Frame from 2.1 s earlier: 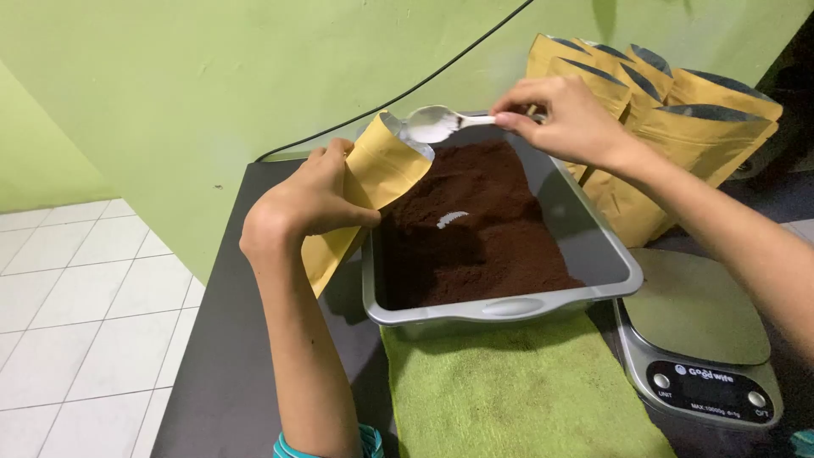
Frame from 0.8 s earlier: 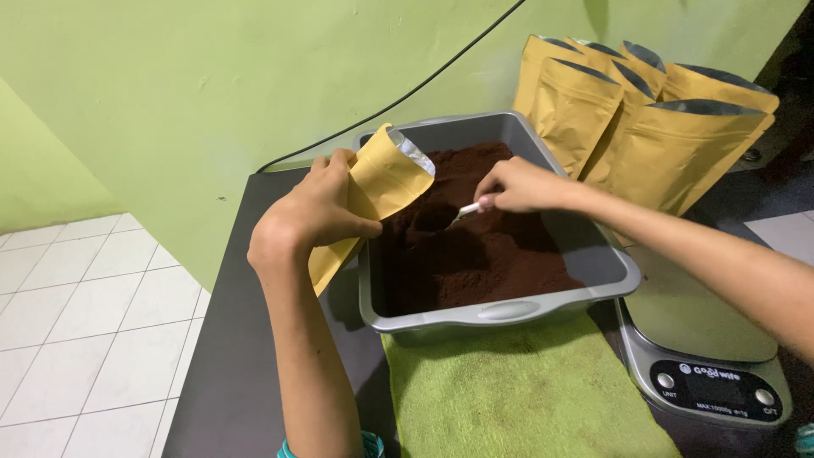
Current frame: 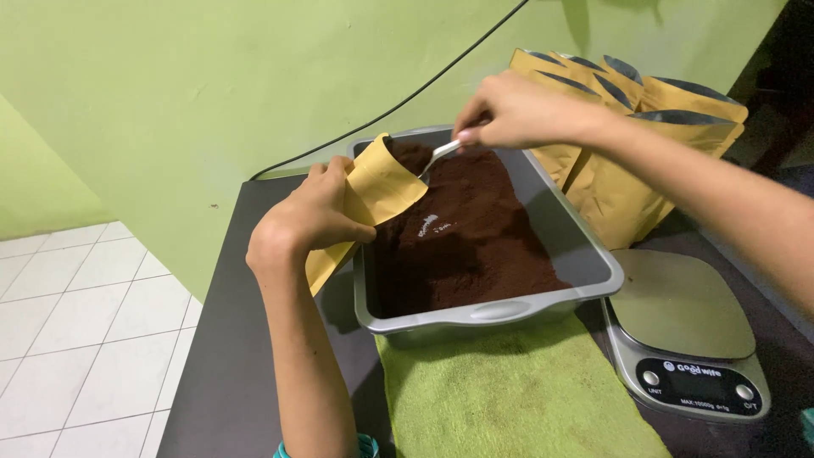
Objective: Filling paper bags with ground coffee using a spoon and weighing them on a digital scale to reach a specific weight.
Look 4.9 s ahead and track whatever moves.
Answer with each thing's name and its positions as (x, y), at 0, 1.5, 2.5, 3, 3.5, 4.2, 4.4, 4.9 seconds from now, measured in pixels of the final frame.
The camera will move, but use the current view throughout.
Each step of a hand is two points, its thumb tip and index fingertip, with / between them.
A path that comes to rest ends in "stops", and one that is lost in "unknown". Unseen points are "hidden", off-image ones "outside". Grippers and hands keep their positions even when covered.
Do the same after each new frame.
white plastic spoon: (445, 150) (431, 242) (508, 140) (412, 163) (463, 121) (434, 207) (436, 232) (465, 210)
left hand: (367, 236)/(354, 175) (385, 251)/(345, 174) (371, 236)/(353, 174) (371, 237)/(353, 180) (383, 245)/(338, 175) stops
right hand: (459, 145)/(457, 154) (442, 240)/(444, 235) (529, 135)/(523, 146) (414, 166)/(408, 158) (487, 122)/(485, 119) (441, 204)/(439, 201) (442, 228)/(438, 224) (474, 204)/(471, 205)

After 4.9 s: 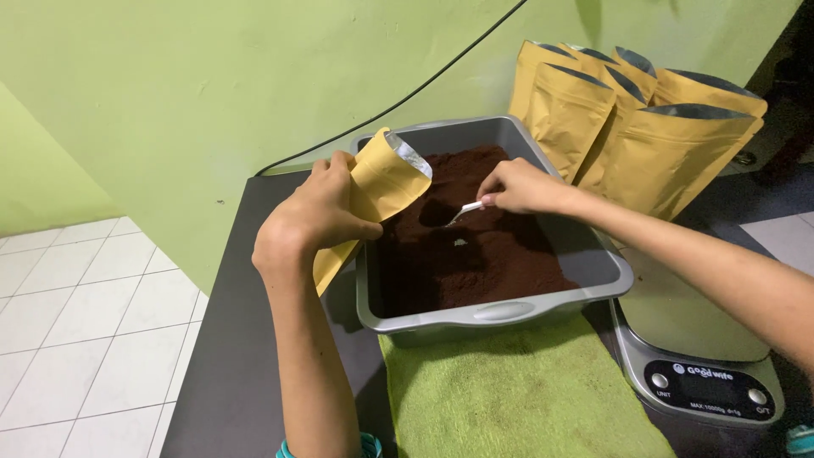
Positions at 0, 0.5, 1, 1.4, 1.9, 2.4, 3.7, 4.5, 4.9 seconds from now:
yellow paper pouch: (369, 204) (370, 203) (368, 203) (361, 204) (342, 206) (295, 116) (606, 376) (737, 226) (739, 222)
white plastic spoon: (469, 207) (507, 138) (430, 158) (415, 155) (511, 136) (560, 272) (548, 277) stops
left hand: (388, 250)/(348, 177) (375, 232)/(355, 179) (375, 235)/(355, 173) (373, 231)/(349, 176) (364, 224)/(326, 193) (357, 165)/(298, 106) (559, 388)/(559, 365) (678, 243)/(672, 239) (637, 240)/(625, 213)
right hand: (479, 202)/(476, 202) (526, 136)/(520, 141) (443, 151)/(434, 153) (429, 158)/(417, 151) (546, 141)/(535, 119) (577, 259)/(559, 234) (644, 419)/(646, 406) (762, 270)/(769, 287) outside

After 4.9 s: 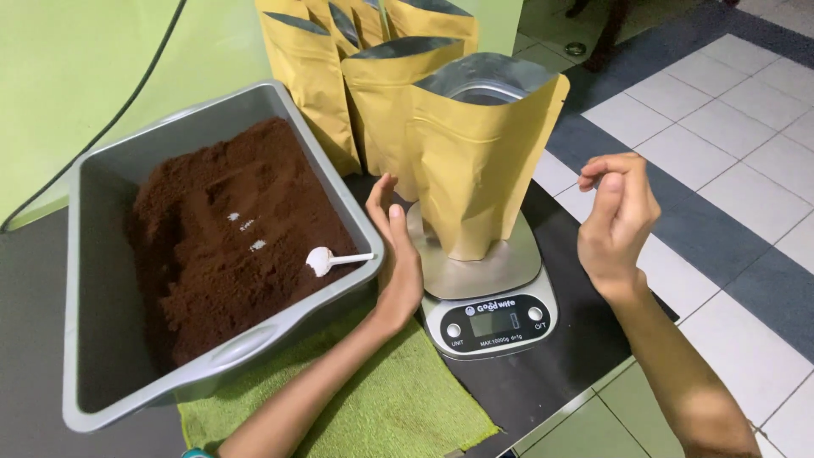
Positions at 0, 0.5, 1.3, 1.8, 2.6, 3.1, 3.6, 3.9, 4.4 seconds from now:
yellow paper pouch: (478, 159) (478, 159) (467, 180) outside outside outside outside outside outside
white plastic spoon: (343, 260) (343, 260) (343, 260) (343, 260) (336, 264) (269, 199) (251, 184) (269, 55) (263, 15)
left hand: (394, 205)/(389, 174) (401, 214)/(398, 178) (560, 292)/(354, 142) (64, 228)/outside (32, 196)/outside outside outside outside outside
right hand: (623, 173)/(590, 177) (606, 178)/(576, 190) (524, 243)/(541, 239) (154, 270)/(155, 242) (347, 271)/(354, 257) (283, 197)/(295, 198) (284, 175)/(266, 170) (303, 76)/(288, 66) (300, 47)/(291, 37)

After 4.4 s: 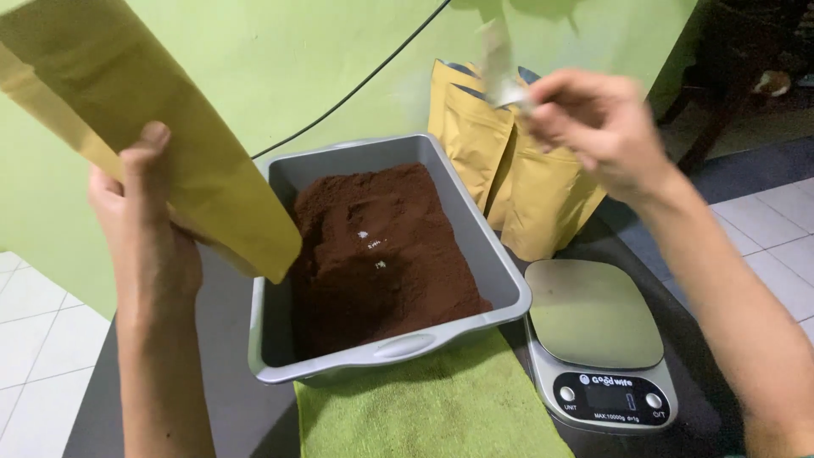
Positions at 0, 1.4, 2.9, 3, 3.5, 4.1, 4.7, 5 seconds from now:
yellow paper pouch: (159, 134) (284, 207) (268, 190) (270, 190) (228, 162) (479, 241) (510, 428) (500, 411)
white plastic spoon: (511, 92) (417, 194) (406, 173) (399, 176) (410, 207) (427, 247) (443, 286) (443, 286)
left hand: (158, 130)/(154, 110) (308, 240)/(283, 182) (297, 219)/(251, 166) (298, 219)/(252, 166) (261, 188)/(197, 137) (468, 319)/(458, 209) outside/(481, 329) (448, 451)/outside
right hand: (534, 118)/(524, 110) (428, 194)/(422, 196) (437, 169)/(429, 181) (422, 183)/(415, 173) (438, 198)/(433, 196) (537, 270)/(512, 231) (538, 393)/(515, 367) (543, 418)/(525, 385)

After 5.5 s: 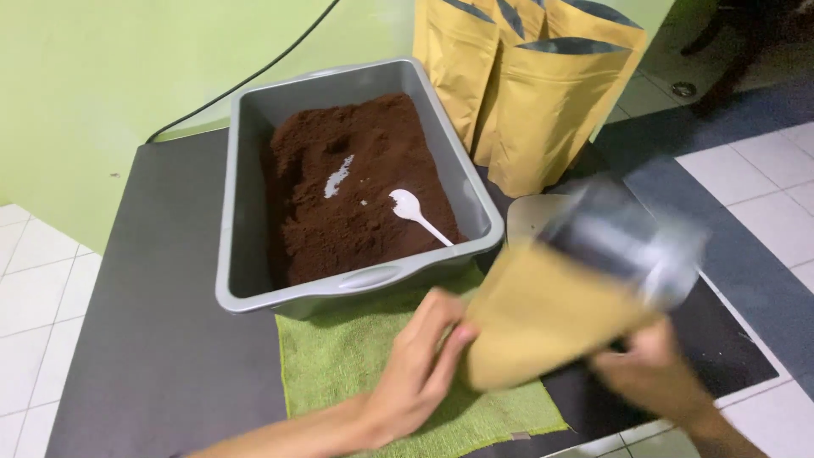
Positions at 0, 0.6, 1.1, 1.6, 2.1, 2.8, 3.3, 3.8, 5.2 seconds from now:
yellow paper pouch: (572, 299) (645, 163) (639, 162) (639, 162) (645, 159) (212, 70) (226, 89) (260, 96) (330, 130)
white plastic spoon: (422, 220) (422, 220) (422, 220) (422, 220) (422, 220) (422, 220) (422, 224) (409, 224) (385, 52)
left hand: (468, 332)/(475, 327) (576, 180)/(548, 137) (548, 180)/(504, 129) (586, 199)/(517, 140) (663, 209)/(570, 120) (303, 105)/(90, 40) (285, 122)/(162, 59) (305, 135)/(200, 56) (328, 194)/(295, 86)
right hand: (586, 325)/(587, 306) (664, 231)/(674, 213) outside outside outside (572, 251)/(554, 229) (439, 221)/(444, 220) (428, 245)/(443, 228) (439, 40)/(446, 39)

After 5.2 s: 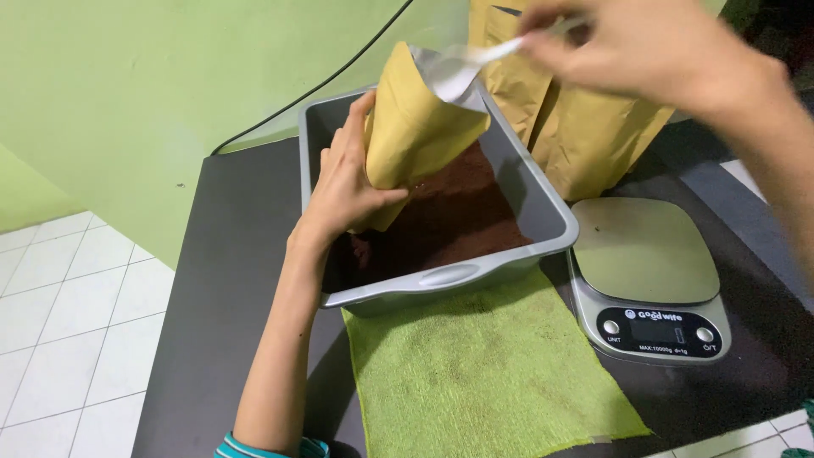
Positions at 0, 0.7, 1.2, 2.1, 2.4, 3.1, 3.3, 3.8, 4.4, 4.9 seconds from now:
yellow paper pouch: (413, 134) (413, 135) (391, 136) (340, 121) (341, 118) (340, 121) (341, 123) (352, 101) (531, 241) (512, 318)
white plastic spoon: (490, 56) (476, 67) (467, 74) (491, 145) (515, 221) (515, 221) (522, 218) stops
left hand: (403, 196)/(381, 95) (405, 198)/(383, 97) (398, 187)/(356, 100) (371, 147)/(296, 94) (374, 148)/(297, 92) (373, 149)/(298, 92) (375, 149)/(297, 90) (393, 144)/(295, 70) (573, 357)/(449, 217) (516, 394)/(460, 301)
right hand: (528, 46)/(527, 46) (468, 91)/(486, 98) (491, 55)/(484, 71) (546, 144)/(522, 134) (516, 217)/(503, 185) (501, 183)/(452, 178) (448, 216)/(442, 174) (393, 156)/(399, 126) (606, 313)/(591, 316) (566, 364)/(554, 354)

